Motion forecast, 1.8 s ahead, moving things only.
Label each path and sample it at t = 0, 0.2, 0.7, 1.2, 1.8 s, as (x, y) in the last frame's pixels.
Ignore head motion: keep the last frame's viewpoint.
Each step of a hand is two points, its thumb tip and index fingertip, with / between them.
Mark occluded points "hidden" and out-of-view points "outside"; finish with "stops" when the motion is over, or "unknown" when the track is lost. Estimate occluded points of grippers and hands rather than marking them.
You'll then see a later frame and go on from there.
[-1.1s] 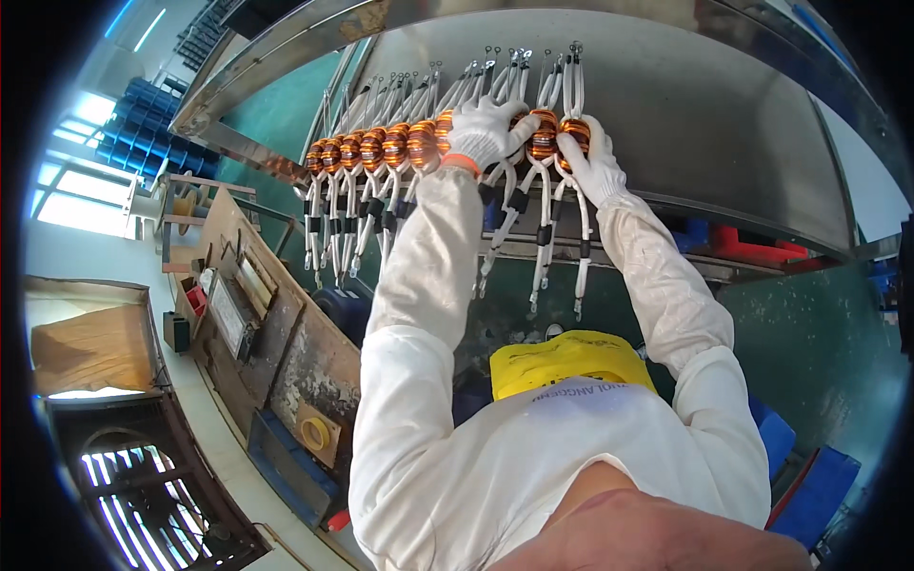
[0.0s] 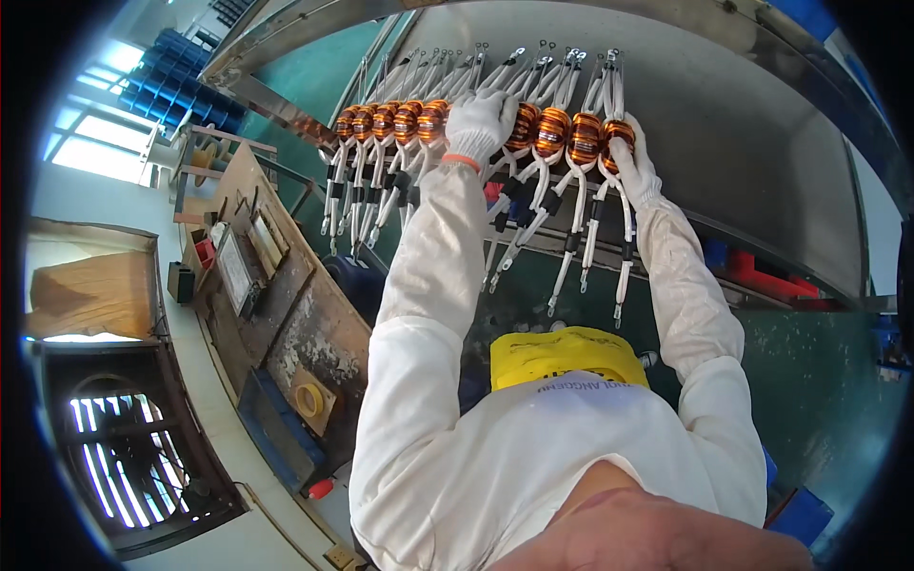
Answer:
left hand: (511, 102)/(506, 100) (516, 109)/(512, 101) (523, 120)/(507, 114) (599, 127)/(588, 114) (455, 88)/(449, 74)

